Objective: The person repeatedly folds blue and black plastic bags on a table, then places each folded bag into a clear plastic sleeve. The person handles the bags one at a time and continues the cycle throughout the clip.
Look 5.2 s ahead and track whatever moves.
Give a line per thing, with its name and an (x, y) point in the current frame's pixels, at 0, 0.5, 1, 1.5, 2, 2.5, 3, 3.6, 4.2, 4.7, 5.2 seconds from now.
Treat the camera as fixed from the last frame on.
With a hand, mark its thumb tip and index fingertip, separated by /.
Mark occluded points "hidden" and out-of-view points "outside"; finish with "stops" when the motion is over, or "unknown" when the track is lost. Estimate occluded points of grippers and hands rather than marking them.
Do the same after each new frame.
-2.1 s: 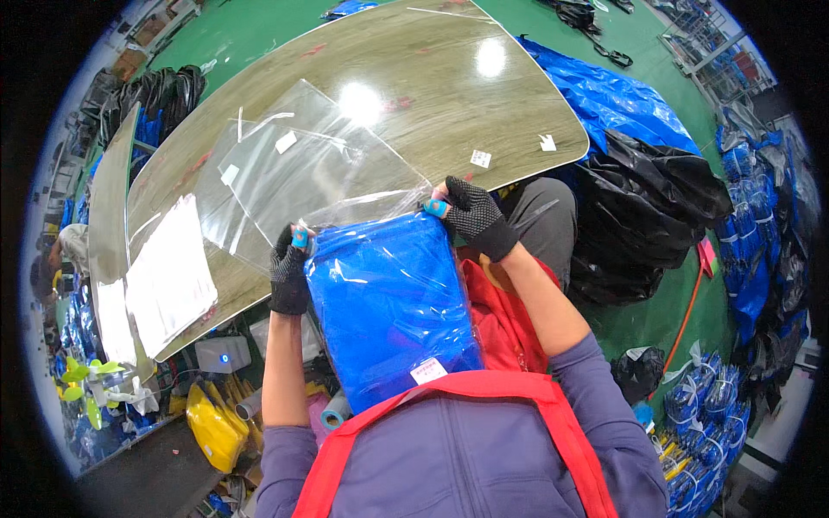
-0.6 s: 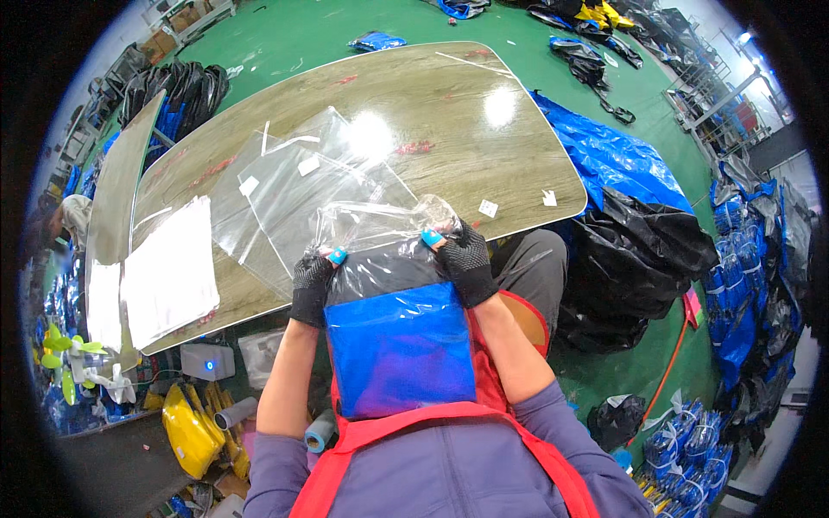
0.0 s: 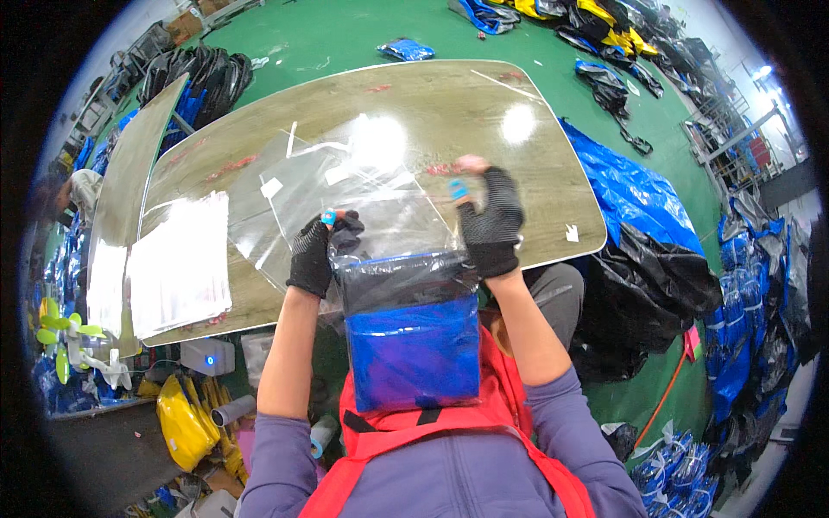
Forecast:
folded blue and black bag: (412, 332) (411, 331) (405, 324) (416, 344) (382, 186) hidden hidden (405, 44) stops
clear plastic sleeve: (408, 304) (408, 305) (403, 319) (415, 339) (382, 176) hidden hidden (405, 44) stops
blue and black plastic bag: (641, 233) (641, 233) (641, 233) (641, 233) (639, 219) (667, 195) (504, 255) (458, 211) (452, 222) (417, 238) (414, 247)
left hand: (329, 215)/(349, 217) (341, 225)/(351, 215) (310, 223)/(328, 223) (332, 274)/(328, 245) (294, 124)/(314, 116) (401, 139)/(418, 146) (233, 212)/(248, 184) (489, 234)/(497, 206) (516, 285)/(542, 260) (243, 352)/(243, 353) (215, 361)/(197, 339)
right hand: (459, 195)/(463, 178) (410, 169)/(411, 166) (479, 210)/(461, 208) (428, 287)/(418, 249) (636, 234)/(645, 230) (696, 279)/(701, 259) (645, 280)/(651, 265) (608, 185)/(602, 194) (646, 283)/(652, 272) (532, 231)/(536, 175) (554, 230)/(548, 175)

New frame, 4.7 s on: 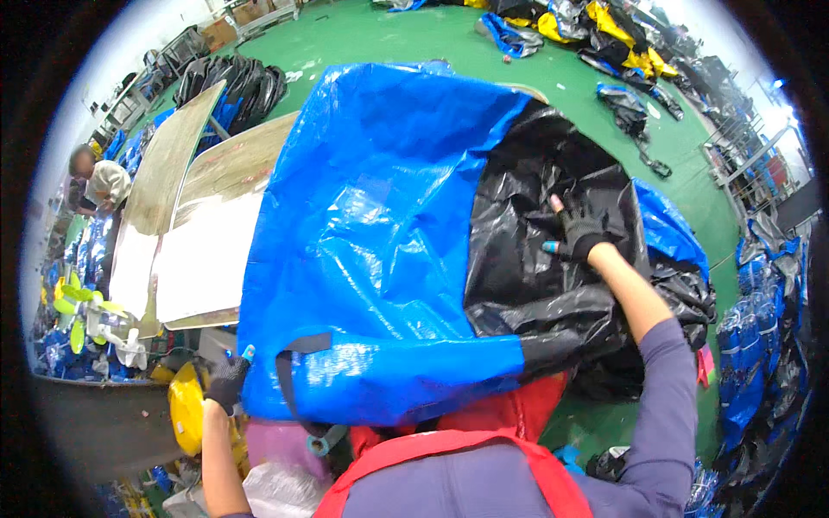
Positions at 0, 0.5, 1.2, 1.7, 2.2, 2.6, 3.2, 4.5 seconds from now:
blue and black plastic bag: (434, 246) (433, 255) (472, 227) (483, 229) (472, 238) (428, 255) (421, 239) (432, 183)
left hand: (264, 341)/(264, 343) (236, 348)/(221, 325) (300, 155)/(306, 155) (342, 203)/(335, 167) (510, 308)/(534, 270) (273, 367)/(270, 362) (464, 371)/(478, 339) (362, 156)/(349, 127)
right hand: (545, 248)/(550, 194) (567, 248)/(562, 195) (614, 270)/(616, 264) (622, 240)/(614, 239) (594, 292)/(624, 244) (524, 266)/(545, 217) (518, 241)/(520, 201) (517, 176)/(516, 146)

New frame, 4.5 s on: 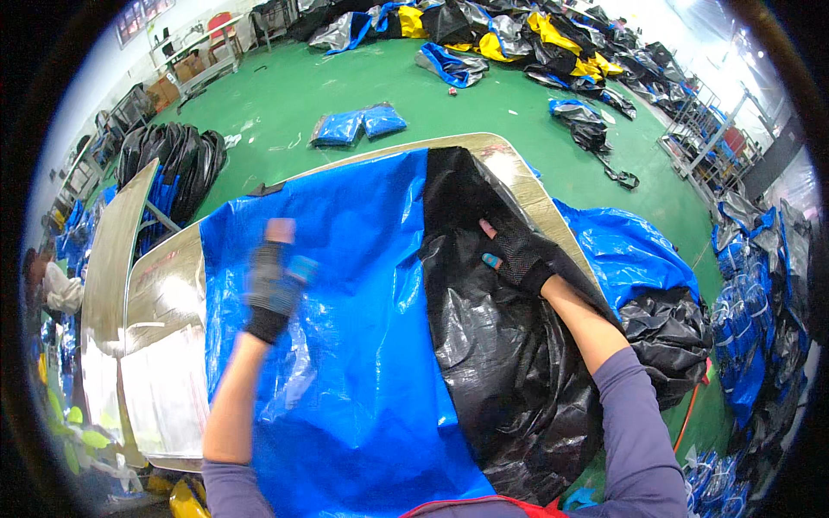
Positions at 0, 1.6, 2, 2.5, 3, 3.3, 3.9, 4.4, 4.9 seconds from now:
blue and black plastic bag: (395, 330) (419, 396) (435, 398) (453, 373) (411, 351) (387, 351) (424, 363) (435, 361) (426, 361)
left hand: (302, 273)/(280, 237) (286, 342)/(274, 318) (432, 347)/(446, 307) (546, 367)/(560, 341) (251, 432)/(256, 409) (225, 437)/(221, 431) (280, 374)/(276, 346) (454, 344)/(470, 314) (451, 382)/(471, 350)
right hand: (491, 256)/(487, 220) (517, 339)/(513, 295) (563, 479)/(546, 446) (568, 388)/(568, 375) (519, 316)/(532, 312) (525, 316)/(543, 315) (519, 324)/(556, 258) (529, 414)/(537, 382) (459, 309)/(471, 293)

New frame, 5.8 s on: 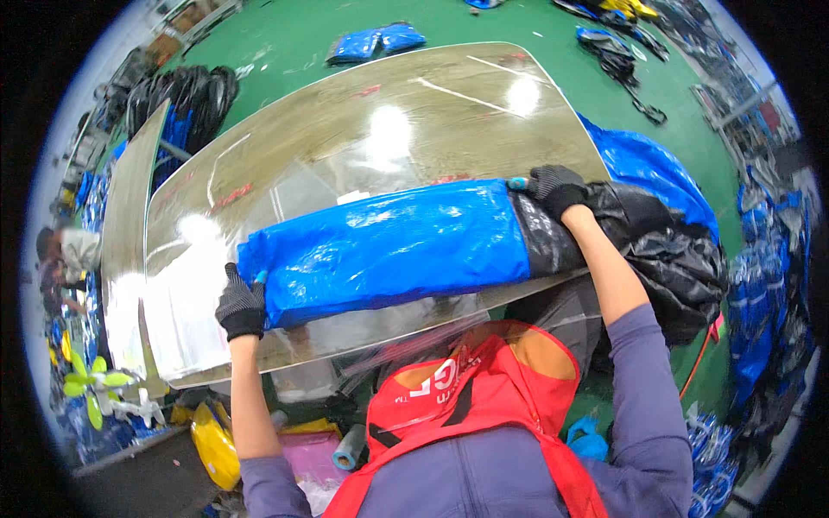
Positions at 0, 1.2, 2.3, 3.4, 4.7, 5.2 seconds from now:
blue and black plastic bag: (434, 246) (474, 230) (397, 246) (462, 226) (524, 243) (541, 277)
clear plastic sleeve: hidden hidden hidden hidden (375, 260) (358, 261)
left hand: (256, 279)/(232, 273) (542, 244)/(540, 194) (409, 255)/(415, 211) (428, 219)/(433, 174) (466, 246)/(469, 217) (379, 269)/(366, 231)
right hand: (513, 180)/(534, 181) (629, 218)/(627, 210) (423, 239)/(448, 181) (383, 279)/(378, 253) (559, 309)/(568, 284) (598, 311)/(593, 284)

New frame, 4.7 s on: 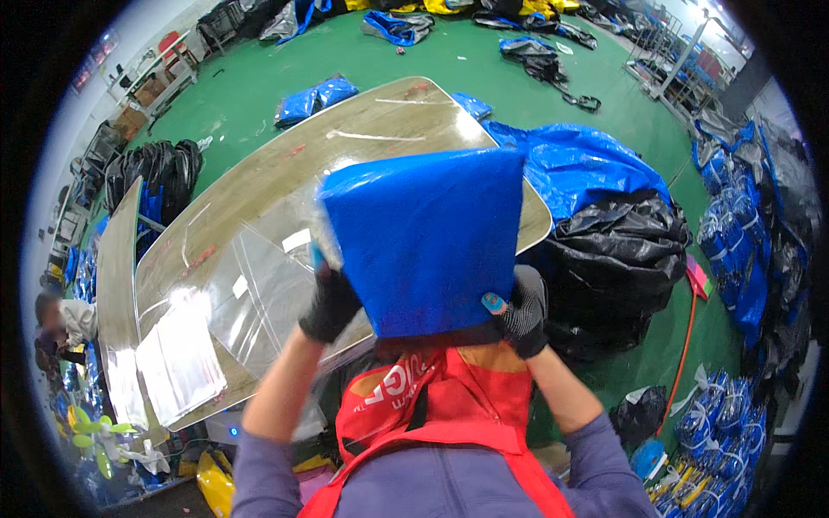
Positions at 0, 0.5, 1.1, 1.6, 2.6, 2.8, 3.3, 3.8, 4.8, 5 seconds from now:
blue and black plastic bag: (427, 246) (466, 277) (439, 317) (396, 343) (385, 367) (377, 365) (373, 371) (383, 374) (401, 377) (398, 376)
clear plastic sleeve: (304, 285) (301, 292) (296, 270) (294, 273) (356, 261) (348, 257) (342, 263) (366, 259) (379, 291) (369, 293)
left hand: (371, 259)/(380, 236) (325, 299)/(309, 269) (332, 281)/(327, 275) (340, 296)/(335, 295) (324, 324)/(304, 301) (313, 313)/(316, 305) (311, 315)/(291, 293) (340, 349)/(330, 330) (362, 416)/(368, 396) (335, 350)/(342, 330)
right hand: (475, 298)/(484, 275) (524, 293)/(520, 271) (485, 323)/(486, 301) (444, 355)/(445, 333) (445, 301)/(438, 308) (421, 297)/(433, 302) (423, 299)/(429, 304) (444, 353)/(444, 347) (448, 406)/(445, 385) (449, 383)/(449, 360)

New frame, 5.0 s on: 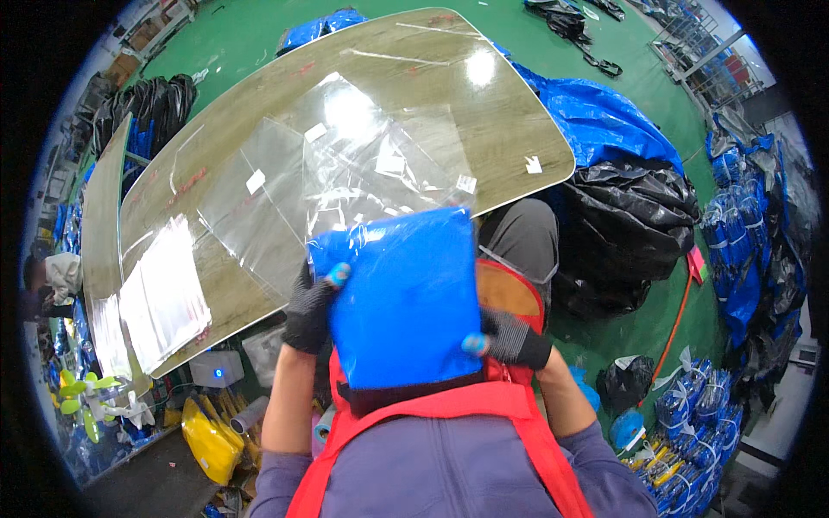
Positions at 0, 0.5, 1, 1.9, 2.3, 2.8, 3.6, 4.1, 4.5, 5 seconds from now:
blue and black plastic bag: (404, 308) (417, 306) (412, 316) (424, 317) (405, 303) (418, 305) (386, 261) (399, 309) (416, 330) (398, 316)
clear plastic sleeve: (386, 207) (412, 230) (395, 249) (402, 263) (389, 249) (410, 277) (385, 265) (399, 326) (416, 344) (399, 332)
left hand: (338, 274)/(343, 255) (374, 353)/(366, 323) (382, 349)/(376, 305) (380, 359)/(378, 311) (381, 332)/(380, 306) (361, 316)/(359, 287) (360, 318)/(355, 271) (360, 280)/(366, 244) (380, 357)/(386, 293) (331, 293)/(325, 257)
right hand: (461, 319)/(458, 295) (460, 345)/(461, 332) (463, 345)/(459, 298) (469, 322)/(468, 284) (448, 311)/(450, 278) (461, 303)/(465, 275) (502, 261)/(465, 240) (428, 263)/(437, 188) (406, 305)/(415, 247) (456, 266)/(445, 225)

